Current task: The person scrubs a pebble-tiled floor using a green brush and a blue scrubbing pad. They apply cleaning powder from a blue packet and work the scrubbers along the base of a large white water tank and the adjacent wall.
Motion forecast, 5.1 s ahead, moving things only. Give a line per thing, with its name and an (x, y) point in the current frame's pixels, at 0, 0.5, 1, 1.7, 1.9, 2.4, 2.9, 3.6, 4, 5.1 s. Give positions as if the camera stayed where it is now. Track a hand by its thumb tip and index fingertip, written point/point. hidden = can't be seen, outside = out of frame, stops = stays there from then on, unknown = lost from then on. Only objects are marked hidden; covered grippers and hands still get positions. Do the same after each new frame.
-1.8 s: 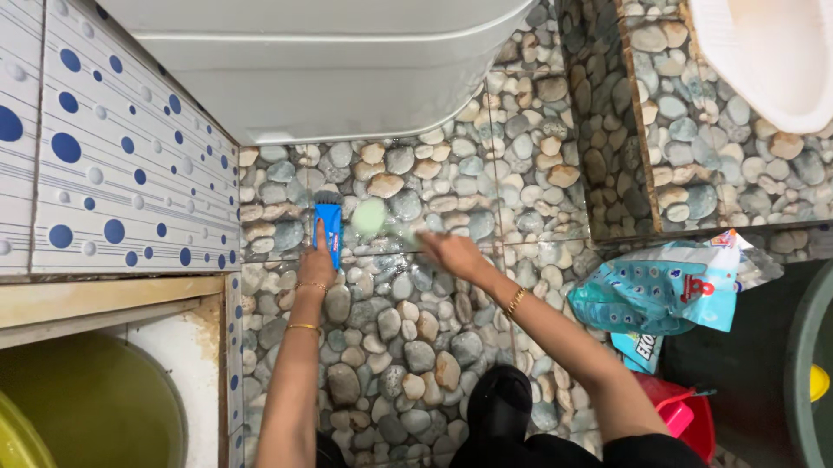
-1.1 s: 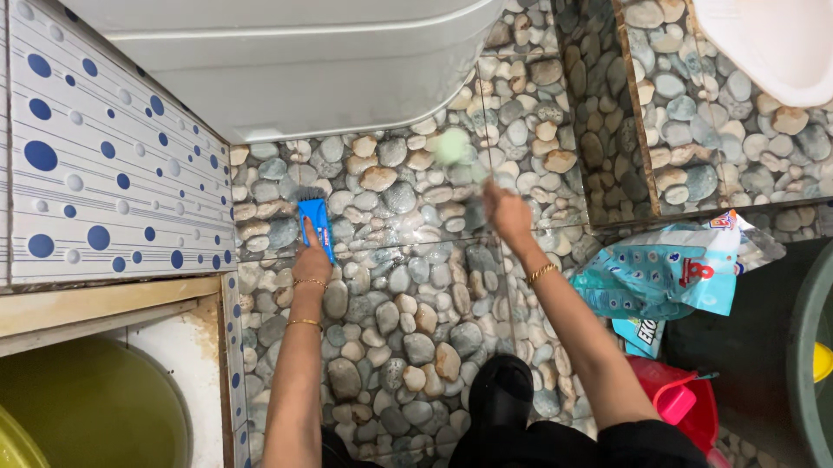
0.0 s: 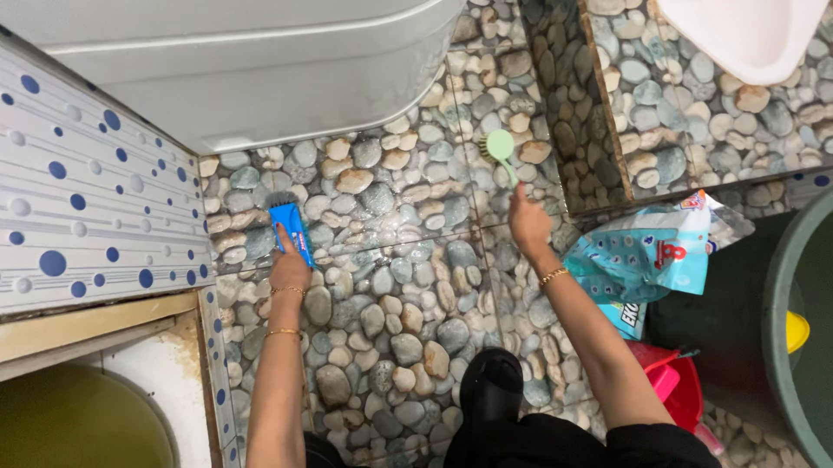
blue scrub brush: (290, 229) (293, 227) (297, 231) (250, 234) (219, 227) (168, 199) (189, 201) (249, 239) (249, 239) (259, 223)
green long-handled brush: (506, 161) (500, 175) (473, 197) (316, 180) (281, 193) (235, 199) (253, 187) (203, 216) (238, 185) (308, 147)
left hand: (308, 266)/(270, 223) (308, 265)/(273, 221) (312, 266)/(279, 223) (283, 264)/(237, 231) (265, 258)/(217, 226) (221, 234)/(171, 206) (239, 238)/(197, 208) (247, 252)/(230, 227) (236, 242)/(229, 231) (264, 242)/(255, 244)
right hand: (506, 206)/(512, 183) (510, 229)/(511, 201) (493, 240)/(496, 222) (355, 197)/(356, 187) (327, 198)/(324, 187) (246, 209)/(242, 207) (291, 216)/(293, 216) (251, 237)/(256, 239) (269, 211)/(270, 199) (340, 168)/(341, 155)

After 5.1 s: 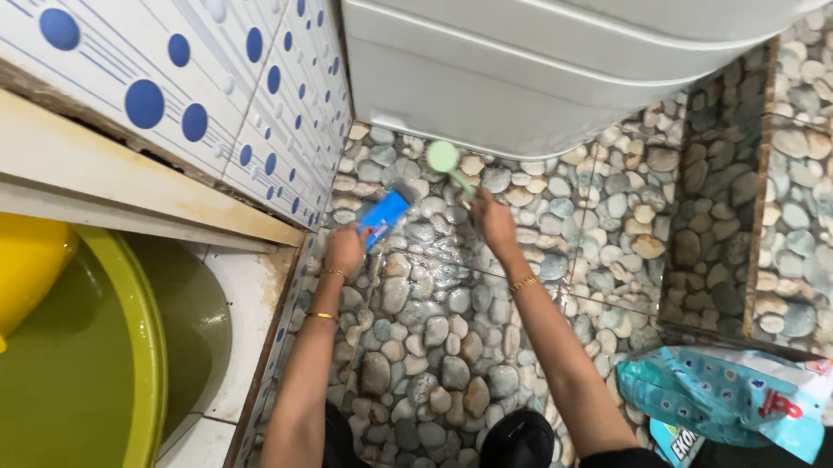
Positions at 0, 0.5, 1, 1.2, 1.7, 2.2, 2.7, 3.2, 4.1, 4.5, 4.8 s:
blue scrub brush: (385, 214) (363, 202) (364, 203) (364, 201) (371, 204) (379, 206) (401, 211) (405, 207) (409, 211) (410, 211) (472, 223)
green long-handled brush: (454, 172) (416, 263) (460, 201) (409, 234) (578, 221) (627, 258) (522, 232) (459, 215) (470, 256) (634, 277) (491, 256)
left hand: (368, 230)/(358, 228) (357, 222)/(350, 199) (355, 228)/(348, 199) (356, 223)/(346, 197) (363, 227)/(352, 198) (364, 226)/(358, 197) (384, 229)/(379, 199) (385, 228)/(379, 198) (385, 231)/(383, 202) (389, 232)/(383, 202) (446, 243)/(443, 215)
right hand: (471, 203)/(478, 192) (453, 294)/(453, 288) (469, 239)/(473, 231) (441, 263)/(443, 249) (567, 252)/(581, 243) (611, 285)/(614, 285) (538, 279)/(533, 267) (488, 259)/(488, 245) (492, 307)/(490, 281) (610, 311)/(626, 300) (521, 307)/(520, 283)

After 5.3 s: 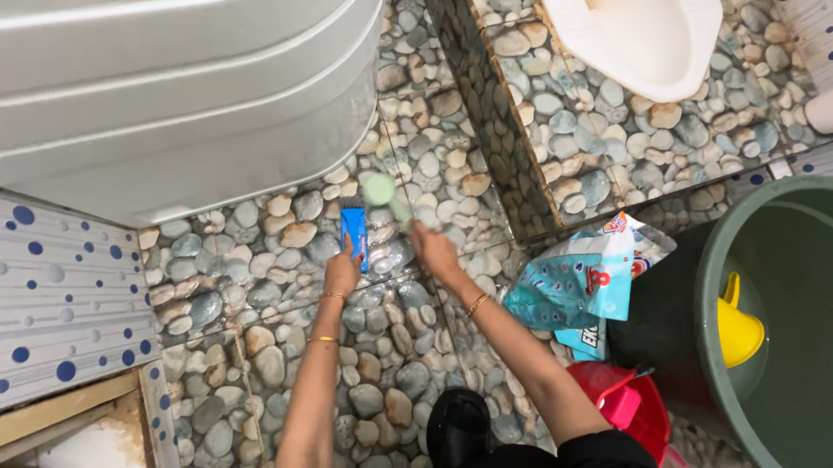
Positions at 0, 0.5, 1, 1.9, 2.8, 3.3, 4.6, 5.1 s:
blue scrub brush: (354, 233) (339, 221) (347, 199) (362, 171) (361, 174) (360, 172) (380, 205) (380, 212)
green long-handled brush: (392, 203) (415, 204) (434, 151) (414, 103) (455, 86) (446, 29) (488, 140) (497, 151)
left hand: (360, 257)/(344, 233) (343, 241)/(327, 215) (350, 219)/(336, 191) (360, 193)/(349, 167) (360, 195)/(349, 169) (362, 198)/(349, 171) (375, 226)/(367, 200) (378, 232)/(369, 205)
right hand: (414, 236)/(414, 227) (443, 228)/(449, 218) (450, 177)/(458, 171) (435, 127)/(437, 119) (471, 93)/(471, 81) (462, 70)/(462, 56) (499, 156)/(501, 140) (515, 197)/(514, 169)

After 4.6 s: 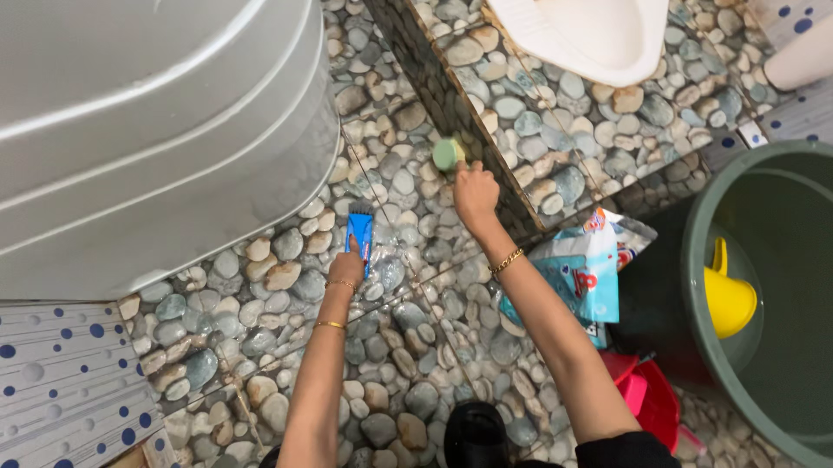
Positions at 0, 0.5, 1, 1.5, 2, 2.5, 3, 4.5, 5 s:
blue scrub brush: (359, 237) (361, 243) (359, 241) (360, 241) (360, 241) (358, 240) (335, 232) (346, 222) (350, 234)
green long-handled brush: (453, 159) (464, 170) (473, 182) (405, 216) (440, 188) (423, 178) (370, 192) (374, 160) (461, 210)
left hand: (358, 258)/(346, 233) (362, 264)/(349, 238) (358, 264)/(349, 237) (360, 264)/(348, 238) (360, 263)/(347, 239) (363, 264)/(345, 239) (348, 253)/(324, 233) (350, 247)/(335, 222) (352, 257)/(337, 230)
right hand: (467, 173)/(466, 156) (490, 212)/(484, 184) (496, 240)/(494, 220) (436, 238)/(441, 230) (447, 225)/(449, 215) (433, 215)/(436, 208) (411, 215)/(405, 201) (400, 201)/(392, 182) (476, 248)/(475, 233)

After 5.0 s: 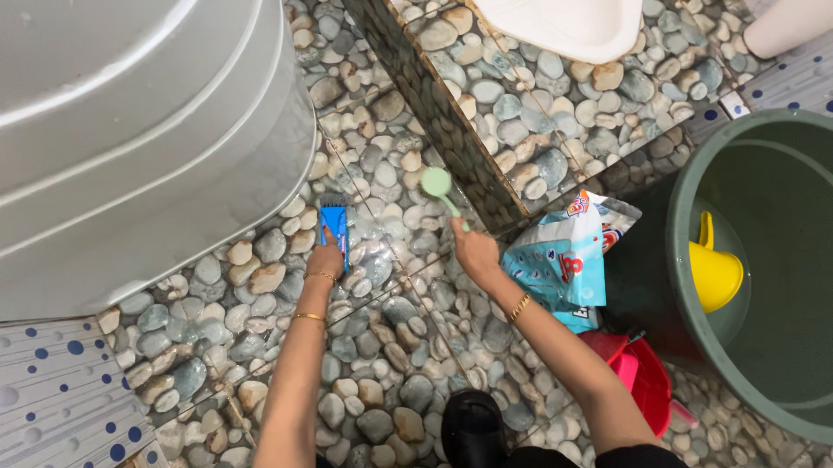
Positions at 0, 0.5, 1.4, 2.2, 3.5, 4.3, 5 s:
blue scrub brush: (335, 229) (331, 229) (344, 234) (335, 223) (341, 227) (309, 251) (218, 360)
green long-handled brush: (445, 198) (421, 147) (457, 195) (390, 96) (473, 207) (367, 215) (222, 300)
left hand: (338, 252)/(320, 225) (338, 251)/(321, 225) (341, 255)/(330, 226) (341, 249)/(321, 220) (345, 251)/(326, 222) (315, 271)/(293, 260) (233, 378)/(205, 371)
right hand: (462, 236)/(460, 220) (432, 186)/(430, 169) (472, 229)/(479, 225) (402, 117)/(400, 113) (487, 241)/(493, 234) (402, 249)/(408, 248) (271, 295)/(278, 298)

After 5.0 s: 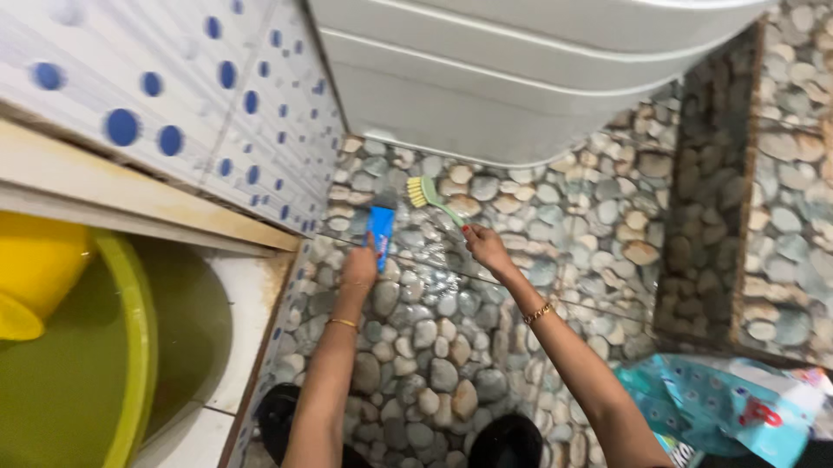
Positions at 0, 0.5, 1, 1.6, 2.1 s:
blue scrub brush: (380, 231) (386, 215) (402, 212) (395, 214) (385, 217)
green long-handled brush: (433, 200) (417, 191) (402, 178) stops
left hand: (376, 252)/(366, 230) (377, 231)/(375, 224) (390, 223)/(386, 227) (383, 235)/(382, 215) (372, 237)/(369, 222)
right hand: (465, 228)/(461, 235) (436, 218)/(440, 204) (414, 206)/(421, 200) (408, 207)/(415, 198) (421, 211)/(424, 194)

